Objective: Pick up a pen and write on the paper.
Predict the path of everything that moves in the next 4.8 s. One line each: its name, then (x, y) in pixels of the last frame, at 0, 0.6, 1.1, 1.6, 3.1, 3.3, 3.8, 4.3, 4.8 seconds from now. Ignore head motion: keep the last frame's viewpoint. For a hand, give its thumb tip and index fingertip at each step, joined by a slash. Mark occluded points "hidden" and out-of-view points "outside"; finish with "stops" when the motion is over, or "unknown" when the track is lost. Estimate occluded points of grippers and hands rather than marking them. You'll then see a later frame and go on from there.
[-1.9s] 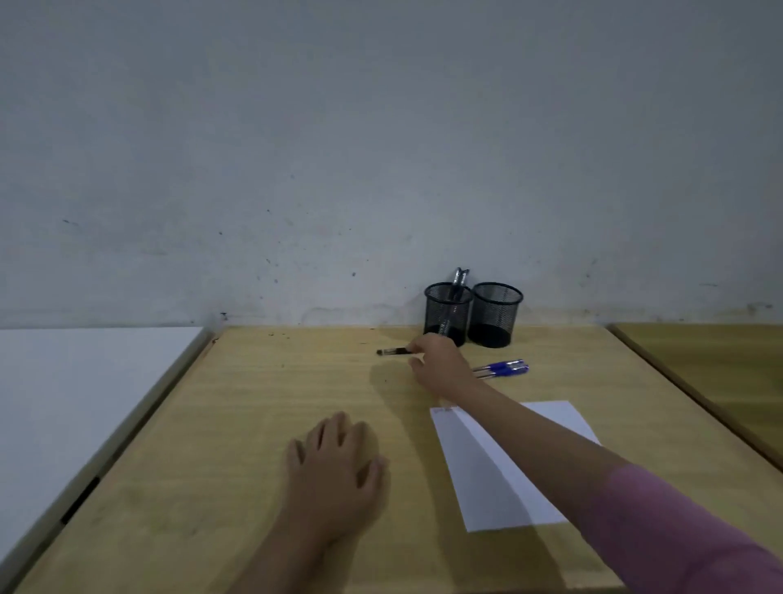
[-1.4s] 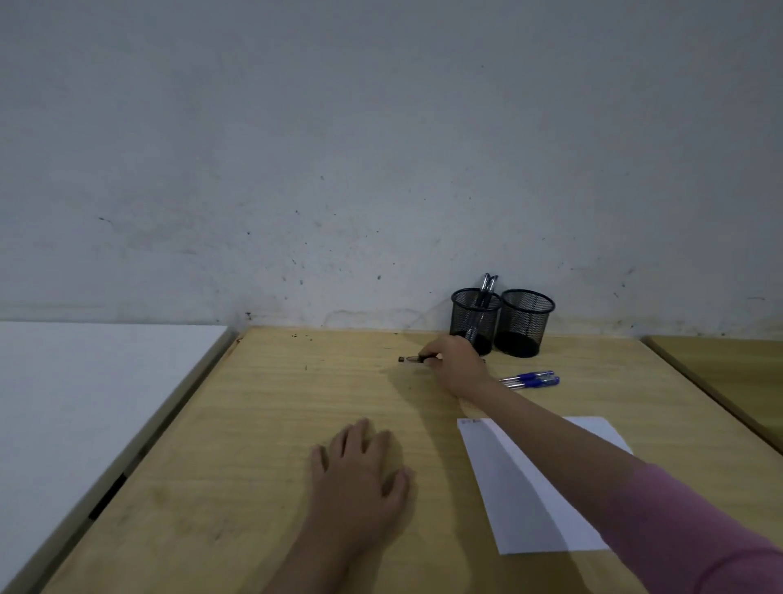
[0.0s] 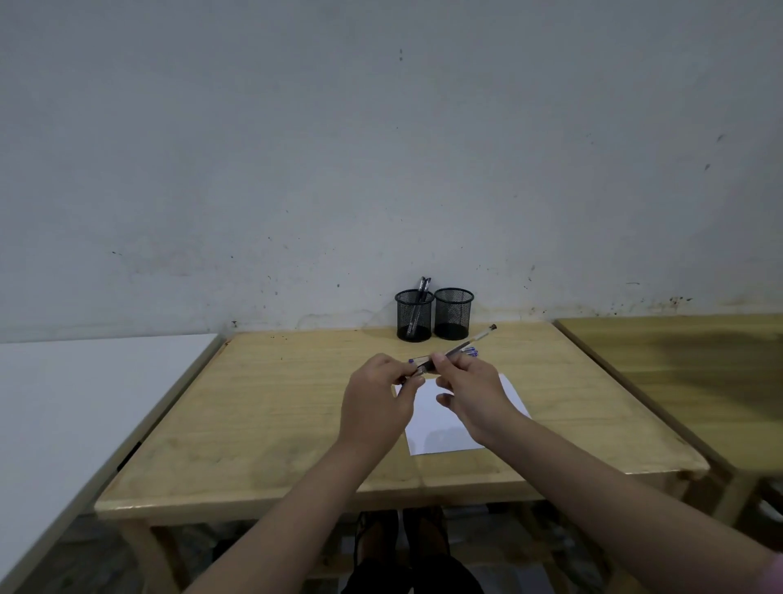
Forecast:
black pen: (450, 353) (521, 355) (469, 364) (448, 354) (445, 356) (444, 356) (448, 356) (462, 353) (438, 364)
black pen cap: (409, 375) (342, 415) (337, 412) stops
left hand: (419, 377)/(418, 367) (340, 411)/(337, 404) (370, 407)/(357, 381) (416, 406)/(401, 380) (415, 408)/(403, 379) (415, 408)/(403, 380) (415, 409)/(401, 380) (414, 409)/(400, 380) (339, 402)/(329, 383)
right hand: (436, 354)/(427, 362) (499, 357)/(496, 360) (446, 375)/(446, 373) (414, 358)/(428, 362) (422, 369)/(433, 366) (421, 369)/(432, 367) (427, 369)/(438, 365) (432, 357)/(443, 360) (418, 358)/(415, 362)

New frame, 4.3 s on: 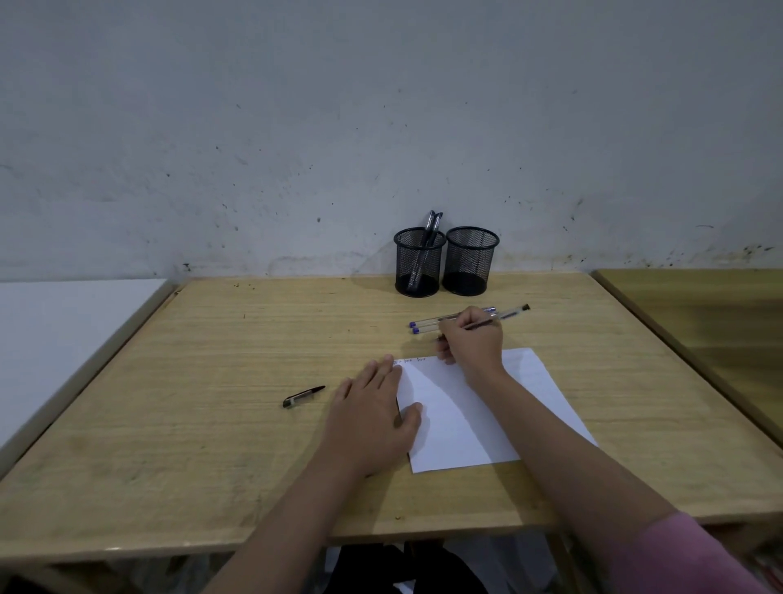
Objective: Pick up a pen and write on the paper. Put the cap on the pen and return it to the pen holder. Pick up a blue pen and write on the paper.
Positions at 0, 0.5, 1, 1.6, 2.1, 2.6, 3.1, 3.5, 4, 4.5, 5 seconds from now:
black pen: (485, 322) (455, 346) (463, 386) (473, 381) (438, 378) (471, 206) (433, 236) (426, 248) stops
black pen cap: (303, 396) (309, 393) (359, 404) (378, 403) (382, 372) (493, 158) (436, 213) (438, 221) stops
blue pen: (454, 325) (454, 325) (454, 325) (454, 325) (454, 325) (454, 325) (454, 325) (454, 325) (455, 323) (452, 320) (506, 263)
blue pen cap: (489, 317) (489, 317) (489, 317) (489, 317) (489, 317) (489, 317) (489, 317) (489, 317) (481, 313) (470, 307) (454, 298)
left hand: (415, 400)/(398, 355) (312, 390)/(299, 359) (370, 413)/(373, 393) (380, 404)/(389, 384) (392, 372)/(404, 350) (418, 264)/(397, 224) (420, 239)/(407, 242) (414, 260)/(393, 245) (398, 385)/(360, 342) (397, 386)/(360, 343) (464, 337)/(433, 286)
right hand: (441, 322)/(457, 330) (425, 336)/(421, 341) (421, 380)/(427, 394) (421, 378)/(420, 395) (429, 391)/(426, 341) (463, 198)/(492, 142) (437, 207)/(444, 216) (461, 232)/(457, 236) (472, 311)/(460, 299) (466, 315)/(462, 315) (487, 262)/(494, 276)

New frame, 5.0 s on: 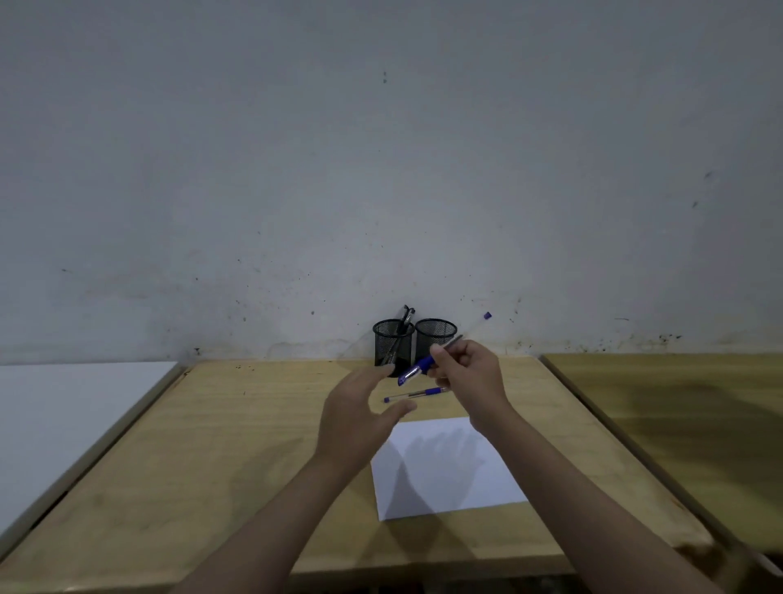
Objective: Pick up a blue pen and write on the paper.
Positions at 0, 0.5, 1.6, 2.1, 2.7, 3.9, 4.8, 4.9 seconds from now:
blue pen: (445, 348) (455, 342) (450, 403) (431, 393) (432, 398) (435, 397) (435, 428) (430, 450)
blue pen cap: (410, 374) (422, 372) hidden (297, 466) (297, 466) (297, 466) (299, 467) (306, 477)
left hand: (415, 402)/(394, 365) (426, 376)/(421, 379) (354, 445)/(344, 423) (388, 450)/(378, 420) (386, 453)/(375, 422) (386, 454)/(375, 423) (295, 469)/(295, 457) (305, 476)/(308, 465)
right hand: (433, 347)/(439, 358) (445, 333)/(444, 357) (429, 398)/(428, 402) (397, 397)/(413, 400) (410, 410)/(422, 409) (416, 414)/(427, 408) (404, 420)/(405, 420) (402, 443)/(399, 443)

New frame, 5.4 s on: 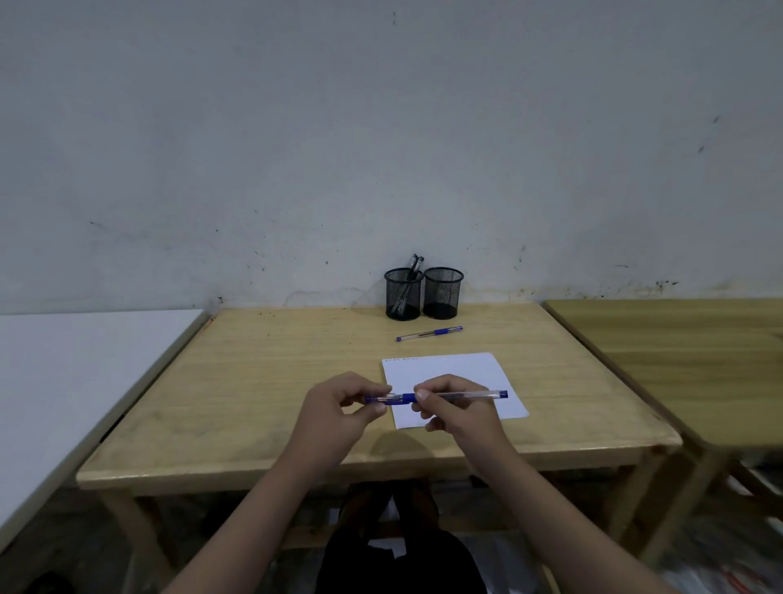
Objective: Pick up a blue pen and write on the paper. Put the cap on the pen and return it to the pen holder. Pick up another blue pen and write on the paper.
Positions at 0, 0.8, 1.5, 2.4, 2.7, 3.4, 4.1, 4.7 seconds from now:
blue pen: (440, 397) (456, 390) (439, 365) (469, 231) (452, 276) (445, 284) stops
blue pen cap: (379, 399) (397, 395) (399, 365) (484, 210) (457, 253) (453, 264) stops
blue pen: (429, 333) (429, 333) (429, 333) (429, 333) (429, 333) (429, 332) (426, 303) (465, 314)
blue pen cap: (453, 329) (453, 329) (453, 329) (453, 329) (453, 329) (453, 328) (441, 333) (422, 341)
left hand: (384, 408)/(394, 389) (395, 399)/(405, 383) (401, 367)/(410, 347) (437, 298)/(429, 271) (439, 299)/(435, 270) (392, 353)/(372, 329) (380, 359)/(362, 329) (432, 346)/(429, 337)
right hand: (418, 392)/(414, 392) (426, 387)/(418, 385) (432, 367)/(447, 339) (473, 223)/(488, 204) (455, 261)/(460, 247) (453, 323)/(443, 317) (437, 323)/(439, 313) (437, 319)/(446, 326)

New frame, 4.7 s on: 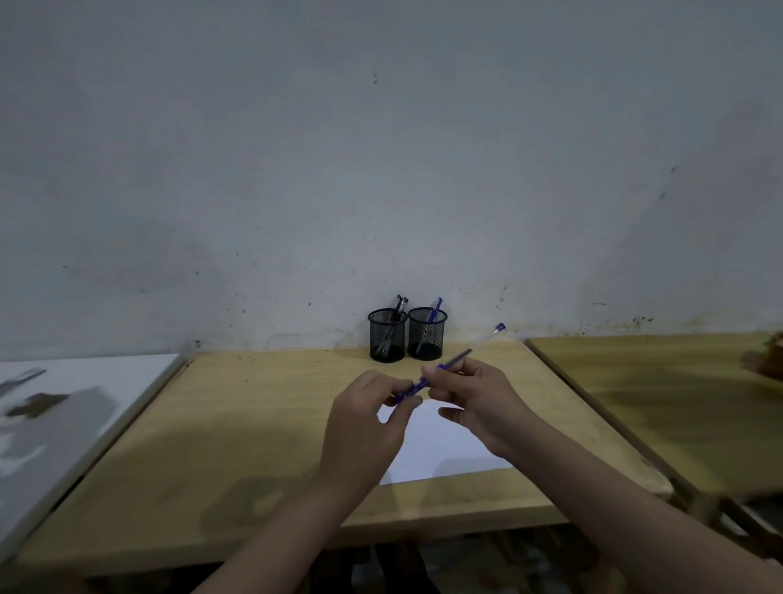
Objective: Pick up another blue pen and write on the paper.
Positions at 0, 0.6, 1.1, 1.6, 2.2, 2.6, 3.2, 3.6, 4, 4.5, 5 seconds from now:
blue pen: (449, 364) (520, 365) (507, 391) (470, 386) (443, 381) (439, 383) (441, 382) (442, 382) (454, 382) (434, 402) (430, 432)
blue pen cap: (406, 393) (392, 413) (309, 451) (299, 453) (299, 453) (299, 453) (299, 453) (299, 453) (299, 453) (303, 453) (360, 446)
left hand: (416, 399)/(413, 390) (386, 423)/(376, 435) (304, 449)/(303, 451) (384, 433)/(373, 407) (392, 439)/(379, 407) (393, 439)/(379, 409) (393, 439)/(379, 410) (393, 440)/(379, 410) (391, 441)/(378, 411) (304, 457)/(308, 448) (367, 456)/(373, 439)
right hand: (421, 370)/(430, 377) (494, 356)/(493, 363) (481, 382)/(481, 398) (432, 387)/(444, 391) (418, 388)/(425, 388) (416, 392)/(427, 391) (419, 393)/(430, 389) (422, 392)/(431, 390) (423, 372)/(436, 381) (410, 396)/(408, 398) (402, 429)/(400, 438)

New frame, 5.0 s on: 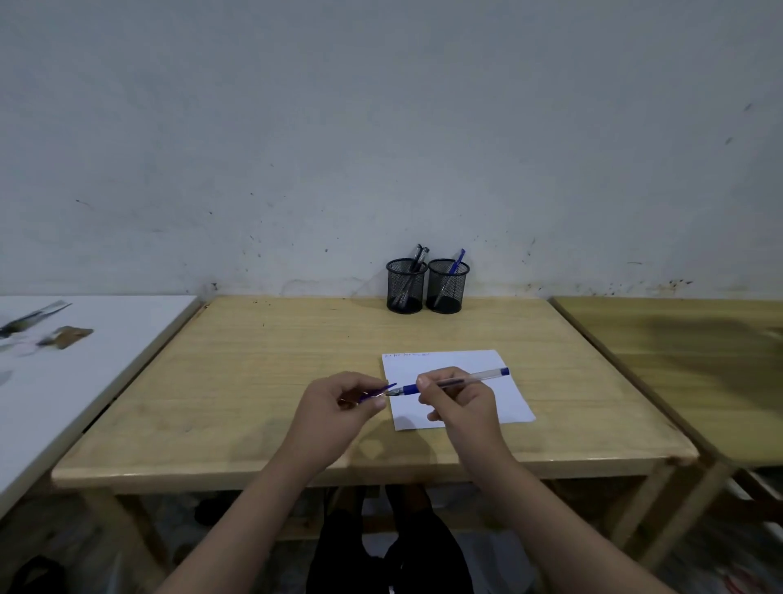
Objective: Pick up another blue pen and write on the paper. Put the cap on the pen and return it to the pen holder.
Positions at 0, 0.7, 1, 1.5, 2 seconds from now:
blue pen: (449, 382) (451, 369) (478, 345) (421, 329) (431, 336)
blue pen cap: (376, 392) (385, 391) (401, 365) (365, 348) (403, 336)
left hand: (383, 401)/(390, 386) (384, 379)/(402, 380) (394, 356)/(420, 359) (383, 343)/(397, 331) (416, 332)/(421, 322)
right hand: (420, 378)/(418, 386) (419, 372)/(412, 376) (425, 350)/(429, 349) (431, 339)/(446, 348) (425, 342)/(416, 328)

